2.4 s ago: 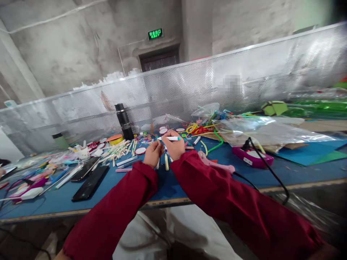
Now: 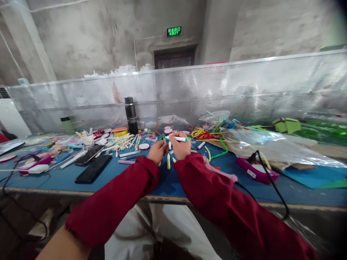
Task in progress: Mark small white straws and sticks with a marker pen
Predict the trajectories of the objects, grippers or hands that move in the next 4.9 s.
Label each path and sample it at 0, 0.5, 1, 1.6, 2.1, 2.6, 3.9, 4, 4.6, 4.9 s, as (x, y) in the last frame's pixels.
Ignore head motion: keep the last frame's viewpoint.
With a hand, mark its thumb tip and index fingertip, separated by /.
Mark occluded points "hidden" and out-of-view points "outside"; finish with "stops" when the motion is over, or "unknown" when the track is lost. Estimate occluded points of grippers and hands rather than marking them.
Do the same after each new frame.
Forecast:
white marker with teal end: (178, 139) (180, 139) (179, 140) (178, 140) (176, 144) (175, 149) (178, 154) (180, 153) (178, 151) (177, 148)
wooden stick with teal tip: (165, 142) (166, 142) (164, 145) (163, 148) (161, 150) (162, 150) (164, 149) (168, 150) (167, 149) (165, 147)
right hand: (171, 136)/(172, 139) (171, 137)/(172, 139) (170, 137)/(172, 139) (169, 136)/(170, 138) (174, 147)/(170, 139) (175, 152)/(170, 143) (172, 149)/(168, 147) (173, 148)/(170, 147) (172, 149)/(170, 146) (171, 146)/(171, 141)

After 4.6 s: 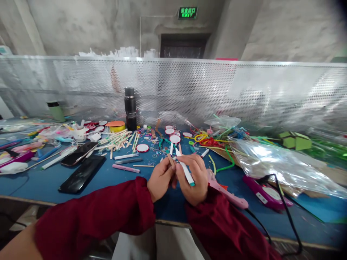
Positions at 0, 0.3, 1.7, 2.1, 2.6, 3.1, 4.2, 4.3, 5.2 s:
white marker with teal end: (186, 169) (185, 165) (193, 165) (194, 169) stops
left hand: (181, 163)/(179, 168) (180, 161)/(177, 165) (178, 161)/(178, 172) (178, 160)/(177, 172) (180, 163)/(176, 175) stops
right hand: (179, 165)/(177, 161) (178, 161)/(179, 155) (182, 157)/(184, 158) (183, 160)/(184, 165) (181, 161)/(182, 164) stops

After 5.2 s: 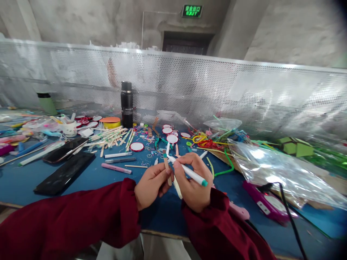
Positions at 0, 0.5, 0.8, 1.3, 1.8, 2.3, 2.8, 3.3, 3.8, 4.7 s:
right hand: (176, 162)/(177, 165) (177, 162)/(177, 164) (182, 161)/(180, 159) (184, 162)/(183, 159) (181, 161)/(181, 167) stops

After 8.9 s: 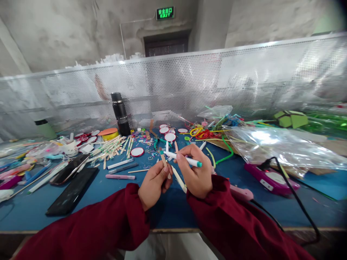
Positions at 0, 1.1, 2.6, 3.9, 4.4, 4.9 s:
white marker with teal end: (183, 159) (184, 160) (179, 159) stops
right hand: (180, 153)/(179, 160) (180, 153)/(179, 161) (174, 157)/(169, 155) (165, 157)/(172, 151) stops

